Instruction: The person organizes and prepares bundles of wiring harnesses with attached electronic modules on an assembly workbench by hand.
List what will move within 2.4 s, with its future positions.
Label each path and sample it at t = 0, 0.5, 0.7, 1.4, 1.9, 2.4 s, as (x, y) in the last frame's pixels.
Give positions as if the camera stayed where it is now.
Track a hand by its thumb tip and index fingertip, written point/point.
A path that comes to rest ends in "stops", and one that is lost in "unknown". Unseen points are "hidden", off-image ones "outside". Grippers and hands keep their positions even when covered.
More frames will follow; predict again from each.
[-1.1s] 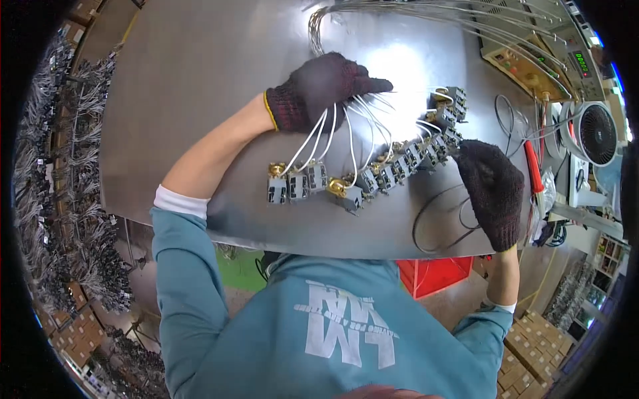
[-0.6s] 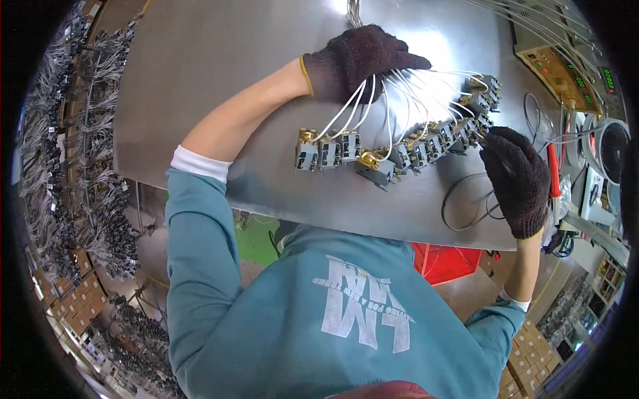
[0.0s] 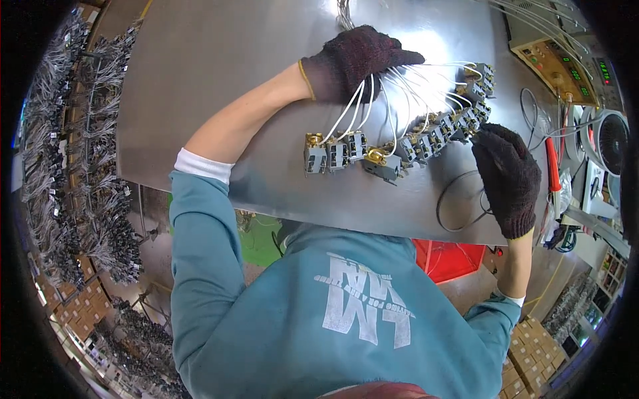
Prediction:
bundle of white wires with grey modules: (417, 134) (421, 134) (422, 134) (428, 128) (432, 126) (440, 124)
test probe with black cable: (473, 139) (464, 137) (466, 137) (460, 131) (459, 138) (465, 143)
left hand: (374, 77)/(419, 55) (376, 76)/(423, 56) (377, 76)/(424, 56) (385, 75)/(423, 53) (388, 76)/(425, 50) (392, 76)/(428, 47)
right hand: (484, 149)/(485, 134) (470, 150)/(474, 135) (475, 148)/(477, 132) (468, 143)/(467, 129) (469, 148)/(469, 133) (471, 156)/(474, 138)

